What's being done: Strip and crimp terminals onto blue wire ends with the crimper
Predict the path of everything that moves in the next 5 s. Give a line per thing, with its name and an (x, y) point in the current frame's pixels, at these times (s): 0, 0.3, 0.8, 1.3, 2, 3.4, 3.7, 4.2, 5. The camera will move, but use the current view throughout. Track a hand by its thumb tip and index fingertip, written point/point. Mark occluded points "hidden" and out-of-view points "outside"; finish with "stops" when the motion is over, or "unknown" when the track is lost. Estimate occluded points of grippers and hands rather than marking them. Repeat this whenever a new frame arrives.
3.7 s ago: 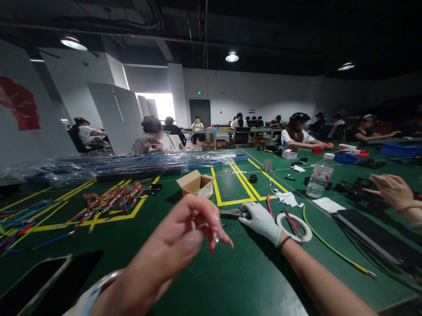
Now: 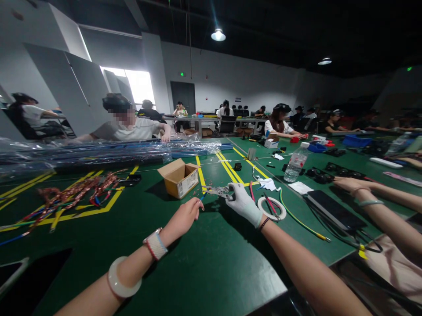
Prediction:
grey-handled wire stripper/crimper: (224, 191) (224, 194) (225, 195) (221, 202) (220, 200) (221, 197) (221, 198) (219, 199) (219, 204)
short blue wire: (196, 206) (195, 205) (193, 203) (192, 201) (187, 195) (179, 233) (183, 235) (184, 236) (192, 208)
left hand: (202, 202)/(203, 210) (202, 201)/(202, 210) (201, 198)/(201, 207) (198, 198)/(200, 204) (194, 195)/(197, 193) (201, 195)/(201, 205) (202, 198)/(202, 206) stops
right hand: (231, 199)/(228, 188) (230, 198)/(229, 195) (228, 203)/(228, 201) (223, 214)/(217, 221) (218, 211)/(212, 208) (223, 206)/(221, 187) (224, 205)/(218, 196) (224, 209)/(216, 197) (218, 212)/(213, 211)

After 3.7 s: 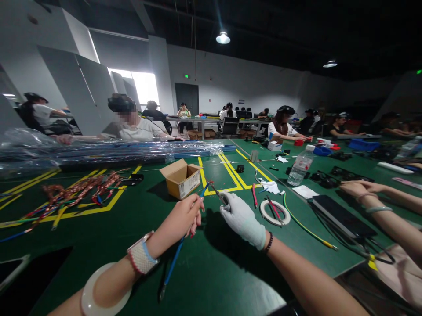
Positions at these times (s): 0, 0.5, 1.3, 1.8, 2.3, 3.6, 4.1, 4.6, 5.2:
grey-handled wire stripper/crimper: (223, 200) (220, 201) (220, 206) (220, 215) (215, 215) (220, 202) (221, 202) (219, 203) (220, 206)
short blue wire: (183, 237) (184, 238) (193, 210) (193, 207) (188, 203) (174, 213) (175, 214) stops
left hand: (204, 199)/(204, 208) (204, 201)/(203, 209) (203, 201)/(202, 211) (200, 201)/(203, 204) (198, 202)/(201, 199) (187, 209)/(190, 209) (189, 213)/(191, 210) stops
right hand: (225, 208)/(220, 198) (225, 211)/(217, 199) (219, 215)/(215, 213) (218, 220)/(209, 224) (216, 224)/(202, 220) (225, 205)/(223, 186) (229, 205)/(223, 185) (225, 207)/(222, 185) (226, 208)/(221, 186)

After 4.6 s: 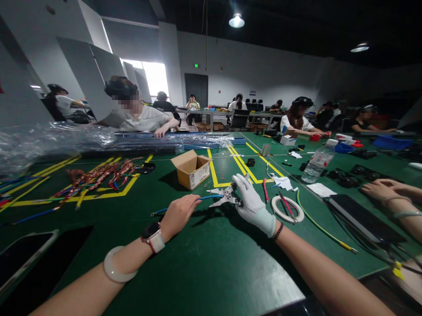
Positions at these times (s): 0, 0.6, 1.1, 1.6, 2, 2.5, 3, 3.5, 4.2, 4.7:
short blue wire: (186, 203) (188, 205) (188, 206) (187, 206) (186, 207) (184, 209) (183, 209) (183, 210) (184, 211) (187, 212)
left hand: (200, 202)/(202, 200) (200, 205)/(202, 202) (201, 207)/(203, 204) (201, 208)/(204, 205) (202, 207)/(204, 205) (202, 207)/(203, 206) (203, 207)/(204, 205) (203, 206)/(204, 204) (204, 207)/(206, 206) (205, 209)/(206, 211)
right hand: (236, 200)/(234, 178) (236, 201)/(233, 178) (239, 201)/(232, 180) (239, 203)/(233, 188) (240, 204)/(234, 192) (241, 204)/(236, 195) (239, 202)/(237, 197) (242, 197)/(234, 185) (241, 200)/(233, 182) (239, 199)/(233, 180)

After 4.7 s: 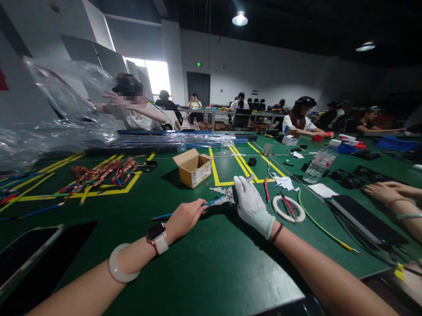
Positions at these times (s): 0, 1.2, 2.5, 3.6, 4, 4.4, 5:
grey-handled wire stripper/crimper: (231, 195) (232, 197) (231, 196) (220, 156) (202, 144) (239, 179) (237, 184)
short blue wire: (189, 209) (187, 210) (185, 209) (183, 211) (184, 210) (176, 208) (174, 207)
left hand: (206, 207)/(207, 208) (207, 206)/(206, 210) (206, 205)/(206, 204) (205, 206)/(206, 206) (203, 206)/(205, 204) (197, 199)/(198, 197) (193, 197)/(194, 195)
right hand: (241, 198)/(235, 179) (242, 197)/(239, 190) (244, 197)/(234, 183) (226, 155)/(223, 151) (208, 141)/(194, 141) (238, 183)/(239, 180) unknown

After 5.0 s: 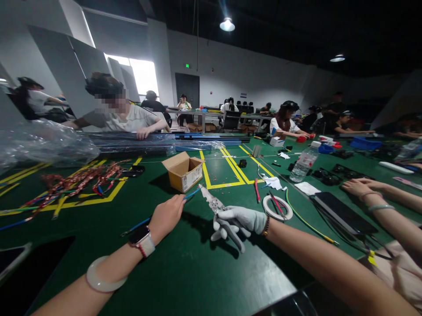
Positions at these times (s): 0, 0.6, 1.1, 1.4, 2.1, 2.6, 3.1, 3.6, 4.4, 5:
grey-handled wire stripper/crimper: (228, 186) (227, 193) (239, 183) (234, 185) (233, 186) (233, 186) (232, 187) (233, 188) (231, 190) (229, 191)
short blue wire: (164, 213) (167, 213) (169, 213) (171, 211) (173, 212) (172, 211) (171, 213) (181, 209) (181, 213) (182, 213)
left hand: (184, 202)/(185, 200) (187, 202)/(187, 198) (189, 204)/(190, 199) (189, 204)/(191, 200) (192, 205)/(193, 201) (193, 205)/(194, 201) (193, 205)/(193, 204) (196, 201)/(194, 205) (196, 204)/(195, 209) (197, 204)/(195, 208)

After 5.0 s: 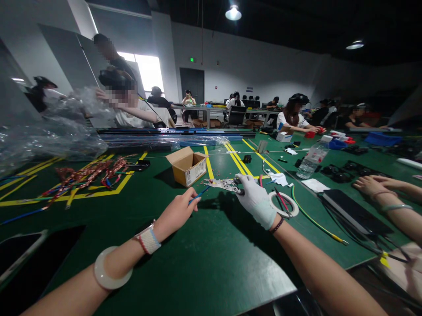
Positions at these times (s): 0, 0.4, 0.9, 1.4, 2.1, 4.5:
grey-handled wire stripper/crimper: (233, 186) (234, 188) (229, 199) (226, 199) (232, 188) (217, 210)
short blue wire: (185, 206) (186, 203) (183, 202) (182, 201) (183, 201) (167, 206)
left hand: (200, 198)/(198, 202) (202, 196)/(204, 198) (200, 195)/(203, 193) (199, 193)/(203, 191) (200, 193)/(204, 196) unknown
right hand: (240, 190)/(236, 177) (239, 190)/(238, 188) (224, 208)/(231, 218) (222, 208)/(224, 221) (232, 194)/(231, 193) (214, 213)/(211, 227)

